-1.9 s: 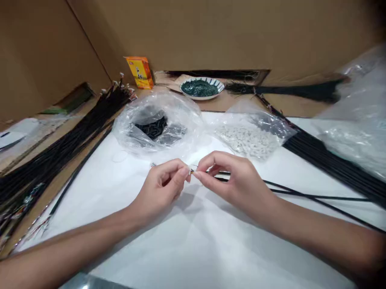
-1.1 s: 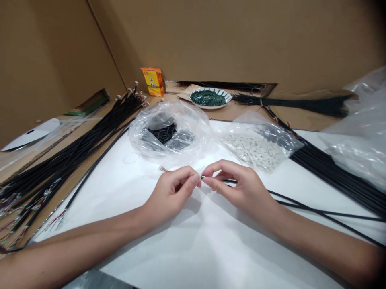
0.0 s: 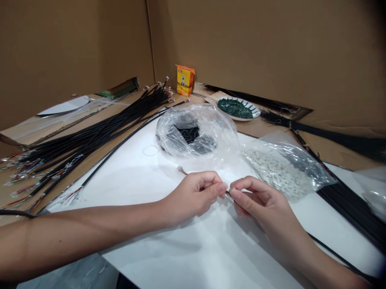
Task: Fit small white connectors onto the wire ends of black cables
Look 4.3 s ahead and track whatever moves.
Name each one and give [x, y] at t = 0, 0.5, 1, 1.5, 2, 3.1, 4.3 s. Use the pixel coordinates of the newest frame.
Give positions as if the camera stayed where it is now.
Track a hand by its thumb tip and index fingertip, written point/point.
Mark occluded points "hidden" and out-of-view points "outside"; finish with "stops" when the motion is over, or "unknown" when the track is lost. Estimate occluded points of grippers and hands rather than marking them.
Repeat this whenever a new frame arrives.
black cable with colored wire ends: [235, 202] [237, 199] [232, 194] [260, 221] [261, 229] [255, 218] [231, 200]
small white connector: [226, 189] [226, 185] [226, 193] [228, 209] [229, 217] [221, 198] [223, 193]
left hand: [231, 185]/[222, 197] [227, 183]/[222, 194] [224, 198]/[222, 206] [224, 211]/[226, 214] [224, 218]/[227, 222] [218, 198]/[214, 207] [218, 195]/[222, 200]
right hand: [229, 188]/[233, 194] [230, 189]/[229, 191] [234, 193]/[231, 201] [237, 191]/[234, 207] [238, 191]/[235, 210] [241, 191]/[238, 198] [231, 196]/[228, 197]

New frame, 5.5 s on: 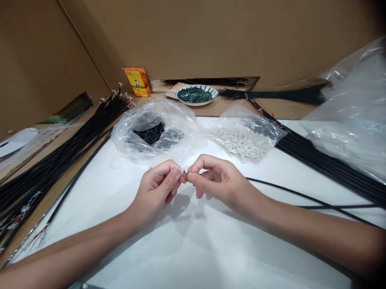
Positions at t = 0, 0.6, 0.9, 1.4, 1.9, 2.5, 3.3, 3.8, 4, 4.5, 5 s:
black cable with colored wire ends: [188, 177] [189, 179] [189, 180] [215, 193] [213, 194] [205, 197] [210, 204] [208, 186] [210, 186] [210, 188] [202, 187]
small white connector: [182, 173] [183, 174] [184, 176] [184, 178] [184, 179] [191, 187] [196, 198] [184, 175] [182, 174] [180, 171] [181, 171]
left hand: [178, 169]/[180, 183] [180, 169]/[180, 185] [182, 170]/[180, 188] [182, 174]/[177, 191] [182, 177]/[174, 197] [188, 191]/[191, 202] [190, 203]/[190, 211] [179, 176]/[180, 188] [178, 175]/[182, 185] [178, 168]/[180, 181] [179, 167]/[180, 182]
right hand: [188, 178]/[193, 181] [190, 181]/[195, 184] [190, 181]/[195, 184] [190, 184]/[194, 187] [190, 185]/[192, 189] [189, 180]/[186, 185] [187, 196]/[203, 209] [187, 165]/[193, 183] [190, 163]/[194, 181] [189, 169]/[190, 176] [188, 173]/[189, 178]

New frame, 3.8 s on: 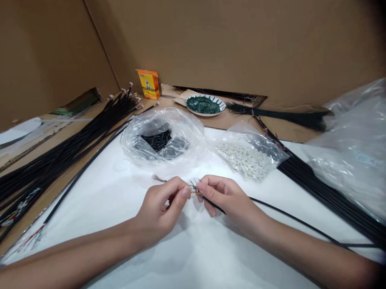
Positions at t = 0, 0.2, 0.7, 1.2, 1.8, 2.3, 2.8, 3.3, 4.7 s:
black cable with colored wire ends: [214, 206] [216, 206] [215, 207] [208, 206] [194, 189] [193, 190] [194, 191] [193, 194] [271, 224]
left hand: [186, 191]/[185, 203] [185, 190]/[187, 199] [186, 183]/[185, 195] [187, 182]/[185, 196] [187, 183]/[186, 197] [188, 182]/[186, 198] [189, 185]/[183, 202] [189, 185]/[182, 205] [183, 194]/[180, 210]
right hand: [196, 182]/[199, 199] [199, 181]/[199, 197] [197, 186]/[196, 192] [197, 191]/[196, 195] [198, 189]/[196, 190] [198, 191]/[194, 191] [208, 201]/[202, 200] [213, 213]/[198, 201] [197, 205]/[194, 202]

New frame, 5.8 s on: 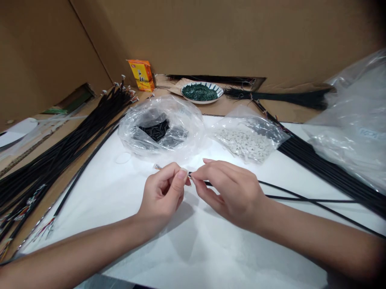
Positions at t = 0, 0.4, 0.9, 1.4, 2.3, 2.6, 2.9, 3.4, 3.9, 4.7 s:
black cable with colored wire ends: [210, 184] [208, 185] [212, 185] [215, 184] [224, 196] [226, 197] [224, 196] [216, 203] [214, 194] [212, 179]
small white connector: [186, 173] [187, 174] [187, 173] [187, 173] [188, 179] [189, 178] [191, 184] [194, 181] [193, 172] [190, 171]
left hand: [184, 174]/[185, 187] [186, 176]/[186, 191] [184, 173]/[185, 187] [184, 172]/[186, 185] [181, 183]/[190, 184] [181, 184]/[191, 185] [183, 185]/[189, 189] [198, 188]/[191, 191] [190, 172]/[184, 184] [191, 165]/[191, 177]
right hand: [197, 181]/[198, 183] [197, 182]/[198, 186] [197, 180]/[194, 182] [196, 178]/[192, 176] [196, 178]/[198, 190] [194, 178]/[199, 184] [194, 173]/[200, 180] [196, 184]/[197, 191] [195, 171]/[195, 173] [199, 179]/[199, 172]

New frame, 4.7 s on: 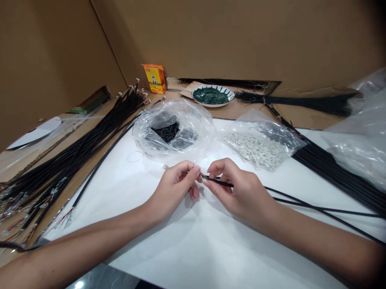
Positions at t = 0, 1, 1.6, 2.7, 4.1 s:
black cable with colored wire ends: [222, 183] [213, 182] [210, 176] [206, 177] [205, 176]
right hand: [208, 183]/[208, 175] [207, 180]/[210, 183] [211, 173]/[213, 176] [208, 175]/[210, 179] [206, 177]/[209, 182]

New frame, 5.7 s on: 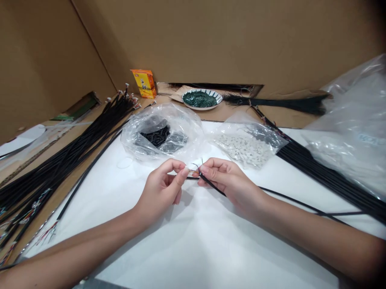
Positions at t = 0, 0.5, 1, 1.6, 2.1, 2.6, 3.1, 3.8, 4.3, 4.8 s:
black cable with colored wire ends: [215, 187] [217, 190] [224, 201] [211, 190] [215, 193] [215, 192] [214, 191] [197, 187] [198, 184] [204, 182]
small white connector: [189, 171] [192, 174] [193, 183] [192, 194] [185, 181] [185, 181] [186, 180] [191, 187] [190, 185] [185, 183]
left hand: [189, 170]/[184, 175] [192, 177]/[187, 181] [191, 184]/[190, 187] [187, 196]/[191, 198] [181, 185]/[182, 187] [182, 185]/[183, 186] [184, 185]/[184, 187] [189, 182]/[189, 181] [190, 182]/[187, 185] [189, 178]/[186, 182]
right hand: [199, 168]/[201, 174] [195, 172]/[200, 183] [195, 179]/[200, 188] [194, 177]/[201, 180] [198, 171]/[200, 177] [198, 173]/[199, 177] [201, 170]/[204, 175] [196, 183]/[193, 186] [197, 178]/[199, 180] [200, 173]/[201, 173]

